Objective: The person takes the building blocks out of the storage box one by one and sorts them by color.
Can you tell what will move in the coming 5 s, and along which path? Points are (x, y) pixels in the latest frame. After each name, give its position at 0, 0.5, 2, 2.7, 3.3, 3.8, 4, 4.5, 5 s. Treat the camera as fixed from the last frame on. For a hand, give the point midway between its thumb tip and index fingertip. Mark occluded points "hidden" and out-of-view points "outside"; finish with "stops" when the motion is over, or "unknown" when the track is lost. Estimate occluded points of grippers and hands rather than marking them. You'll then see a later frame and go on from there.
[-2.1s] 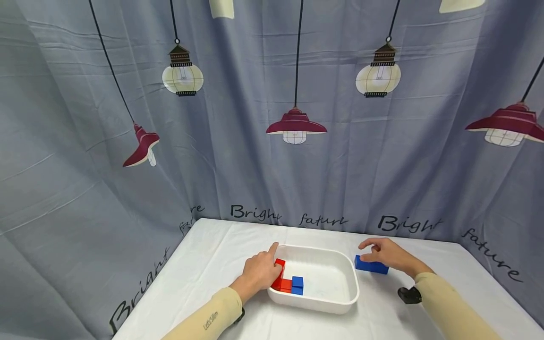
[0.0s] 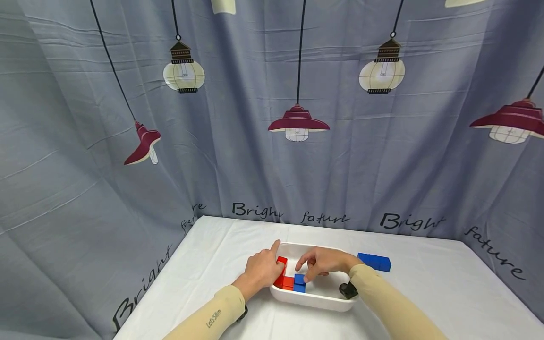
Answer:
blue cube block: (300, 280) (300, 279) (306, 272) (322, 257) (340, 246) (361, 245) (367, 246) (381, 247) (394, 251)
right hand: (307, 276) (308, 281) (314, 271) (329, 256) (348, 246) (370, 243) (376, 244) (391, 245) (405, 250)

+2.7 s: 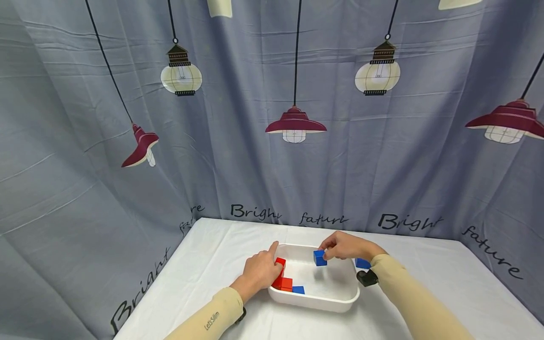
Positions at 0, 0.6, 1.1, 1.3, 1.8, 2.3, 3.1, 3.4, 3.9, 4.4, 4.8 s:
blue cube block: (320, 258) (338, 247) (359, 245) (365, 246) (378, 247) (391, 251) (394, 265) stops
right hand: (327, 257) (346, 246) (368, 244) (374, 244) (388, 245) (402, 250) (404, 264) (403, 265) (401, 266) (393, 256) (373, 251)

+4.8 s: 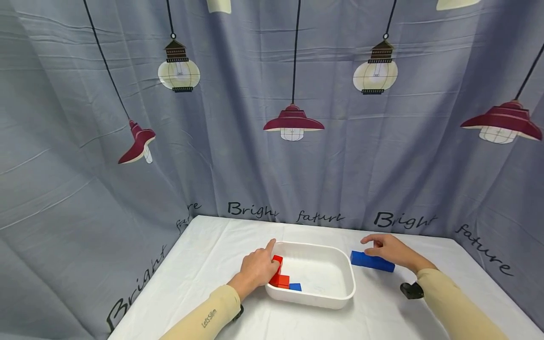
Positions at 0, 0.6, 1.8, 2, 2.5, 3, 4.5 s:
blue cube block: (295, 287) (295, 287) (295, 287) (295, 287) (295, 287) (297, 283) (300, 275)
right hand: (369, 248) (342, 250) (311, 274) (308, 279) (304, 285) (304, 283) (309, 276)

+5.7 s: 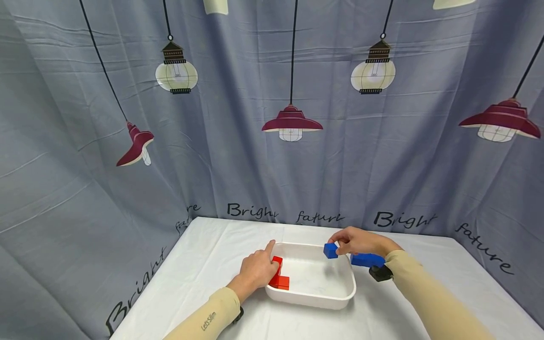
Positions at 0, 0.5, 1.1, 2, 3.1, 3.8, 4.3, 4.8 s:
blue cube block: (331, 250) (353, 246) (375, 247) (400, 255) (400, 266) stops
right hand: (337, 249) (360, 245) (384, 246) (410, 255) (404, 266) (402, 264) (402, 263) (394, 252)

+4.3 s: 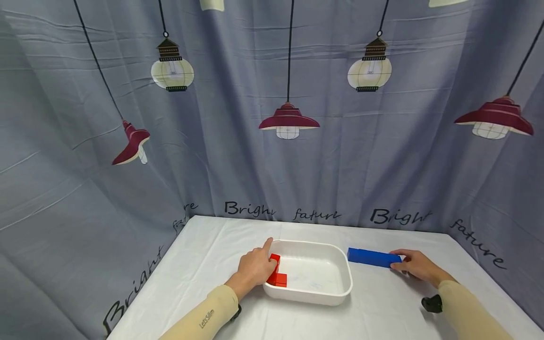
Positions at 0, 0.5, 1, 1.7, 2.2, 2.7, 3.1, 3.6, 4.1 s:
right hand: (398, 259) (390, 249) (358, 243) (326, 247) (305, 258) (294, 269) (292, 279) stops

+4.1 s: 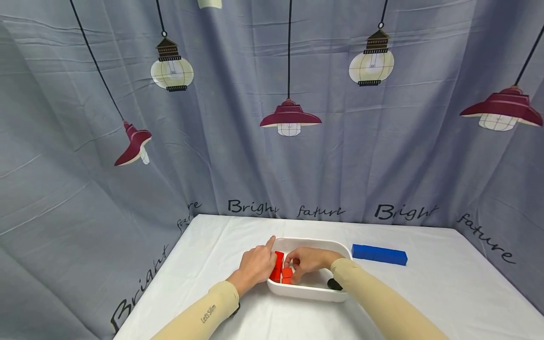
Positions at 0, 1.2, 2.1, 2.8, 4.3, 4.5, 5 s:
orange-red cube block: (287, 273) (293, 270) (297, 267) (313, 253) (366, 260) (367, 267) (363, 276)
right hand: (296, 277) (300, 275) (305, 271) (319, 257) (373, 263) (373, 268) (369, 278)

